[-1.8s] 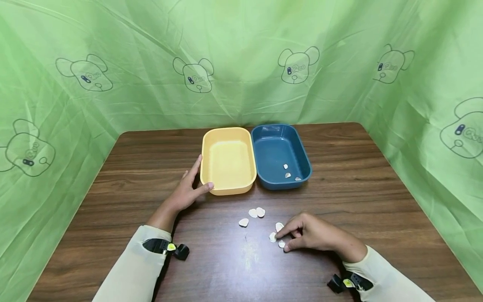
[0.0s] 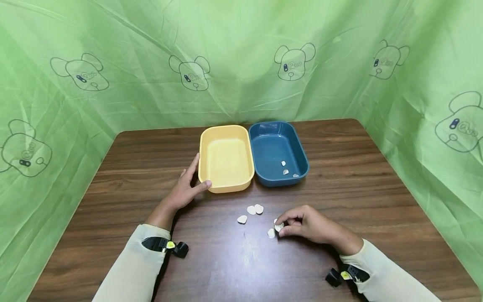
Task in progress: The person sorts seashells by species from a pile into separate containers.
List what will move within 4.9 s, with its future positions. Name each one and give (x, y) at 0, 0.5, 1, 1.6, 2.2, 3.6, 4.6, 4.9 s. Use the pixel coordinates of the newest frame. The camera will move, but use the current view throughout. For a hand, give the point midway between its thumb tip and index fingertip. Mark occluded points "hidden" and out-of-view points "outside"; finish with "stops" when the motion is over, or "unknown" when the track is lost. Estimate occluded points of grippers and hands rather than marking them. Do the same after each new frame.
small white seashell: (278, 227) (282, 215) (289, 199) (296, 173) (297, 155) (273, 178) stops
right hand: (277, 233) (282, 220) (289, 204) (294, 177) (294, 158) (278, 164) (274, 213) (277, 218)

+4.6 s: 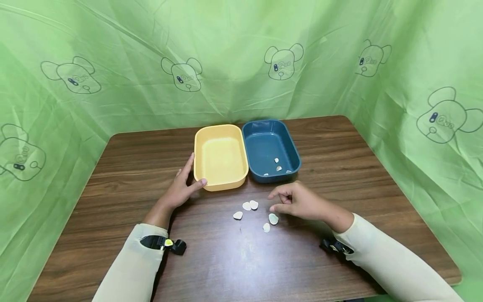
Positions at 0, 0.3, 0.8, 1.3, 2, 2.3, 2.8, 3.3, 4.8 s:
large white seashell: (273, 219) (273, 219) (273, 219) (273, 219) (273, 218) (272, 215) (271, 206) (274, 195) (253, 165)
right hand: (268, 208) (271, 213) (273, 221) (272, 225) (272, 223) (271, 219) (270, 210) (272, 200) (249, 166)

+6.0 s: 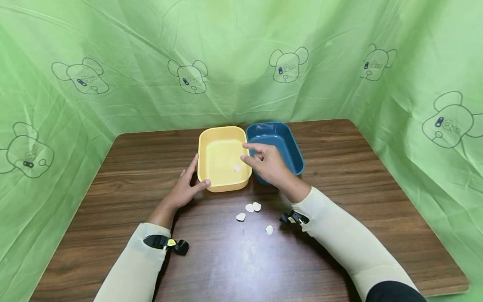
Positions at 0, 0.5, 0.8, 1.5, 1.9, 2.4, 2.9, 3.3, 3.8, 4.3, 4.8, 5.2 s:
right hand: (240, 151) (243, 158) (243, 165) (251, 191) (257, 196) (254, 203) (255, 205) (256, 207) (255, 209) (255, 211) (255, 211) (255, 206)

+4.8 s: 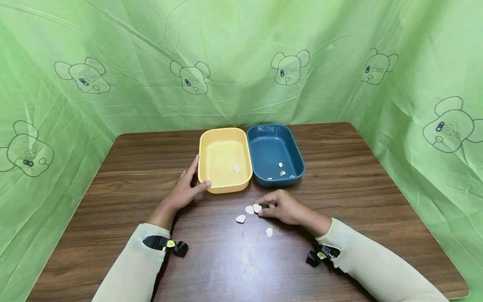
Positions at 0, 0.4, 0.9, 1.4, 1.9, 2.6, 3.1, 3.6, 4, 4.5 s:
rounded white seashell: (257, 208) (257, 204) (254, 195) (250, 177) (240, 163) hidden hidden hidden (237, 183) (237, 183)
right hand: (256, 212) (255, 208) (252, 197) (247, 179) (237, 164) (234, 156) (238, 162) (239, 184) (245, 199) (248, 204)

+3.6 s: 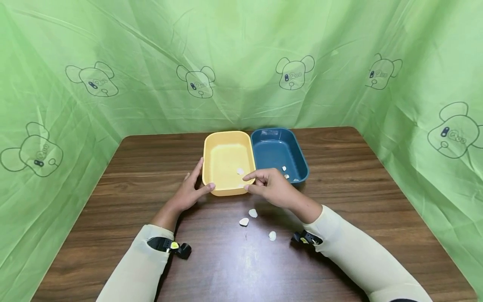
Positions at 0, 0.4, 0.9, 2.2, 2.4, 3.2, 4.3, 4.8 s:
oval white seashell: (253, 213) (253, 213) (253, 213) (253, 212) (253, 212) (253, 212) (249, 197) (242, 180)
right hand: (243, 187) (249, 202) (252, 206) (252, 216) (253, 217) (252, 216) (248, 199) (241, 183)

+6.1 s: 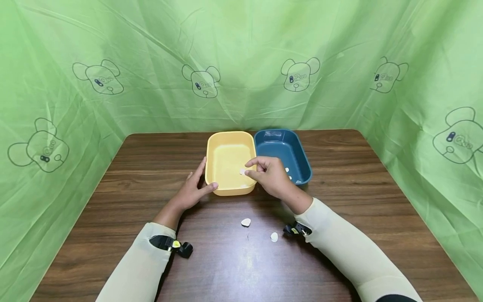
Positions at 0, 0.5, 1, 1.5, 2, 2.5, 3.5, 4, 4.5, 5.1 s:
right hand: (244, 170) (245, 181) (246, 195) (246, 210) (245, 220) (244, 221) (243, 224) (245, 226) (246, 225) (245, 222)

